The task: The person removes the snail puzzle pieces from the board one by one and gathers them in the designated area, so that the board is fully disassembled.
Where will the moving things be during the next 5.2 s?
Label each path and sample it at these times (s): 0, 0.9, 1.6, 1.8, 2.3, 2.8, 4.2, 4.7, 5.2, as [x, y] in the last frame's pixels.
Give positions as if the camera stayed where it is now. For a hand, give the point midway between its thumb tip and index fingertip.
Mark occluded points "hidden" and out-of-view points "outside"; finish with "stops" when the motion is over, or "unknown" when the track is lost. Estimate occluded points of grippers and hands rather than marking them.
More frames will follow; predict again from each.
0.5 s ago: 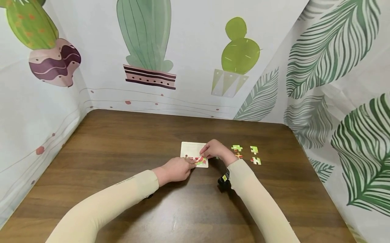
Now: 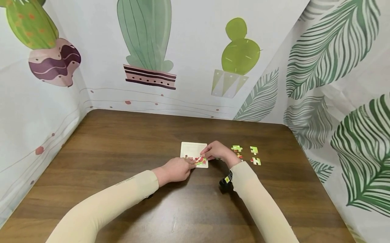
red and green corner puzzle piece: [202, 161] [202, 160] [217, 161] [224, 164] [235, 167] [249, 172] [260, 174] stops
right hand: [202, 156] [202, 156] [218, 157] [225, 159] [236, 163] [250, 167] [261, 170] [260, 170] [258, 163]

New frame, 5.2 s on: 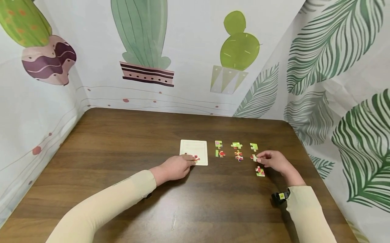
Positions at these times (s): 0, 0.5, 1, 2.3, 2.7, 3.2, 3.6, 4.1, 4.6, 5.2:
left hand: [192, 165] [192, 165] [188, 164] [185, 165] stops
right hand: [258, 160] [239, 150] [216, 148] [199, 156] stops

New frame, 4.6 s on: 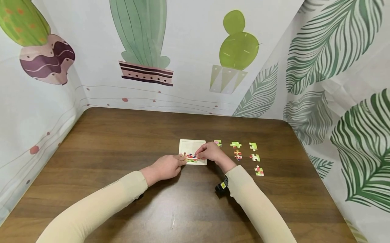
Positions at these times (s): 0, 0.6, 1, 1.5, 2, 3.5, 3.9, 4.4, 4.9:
red and white striped edge puzzle piece: [192, 158] [192, 158] [195, 157] [208, 159] [223, 160] [241, 169] stops
right hand: [197, 156] [197, 156] [200, 155] [213, 157] [229, 159] [246, 168] [246, 168] [246, 168] [243, 163]

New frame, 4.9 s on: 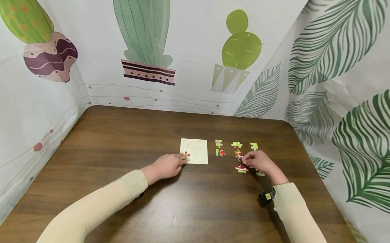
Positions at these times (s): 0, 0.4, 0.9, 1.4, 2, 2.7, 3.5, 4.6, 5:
mostly green corner puzzle piece: [185, 157] [185, 157] [185, 157] [186, 156] [186, 156] [186, 157] [186, 156] [213, 159] [219, 163]
right hand: [244, 162] [228, 152] [202, 151] [191, 153] [189, 153] [187, 153] [189, 152] [215, 155] [220, 160]

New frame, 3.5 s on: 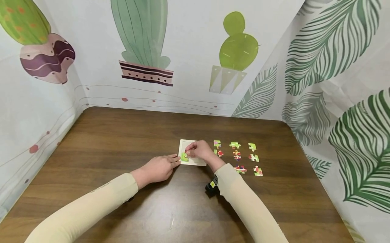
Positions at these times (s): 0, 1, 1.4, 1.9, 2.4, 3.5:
mostly green corner puzzle piece: [185, 157] [211, 160] [217, 164] [219, 166] stops
right hand: [187, 153] [213, 156] [219, 160] [220, 163] stops

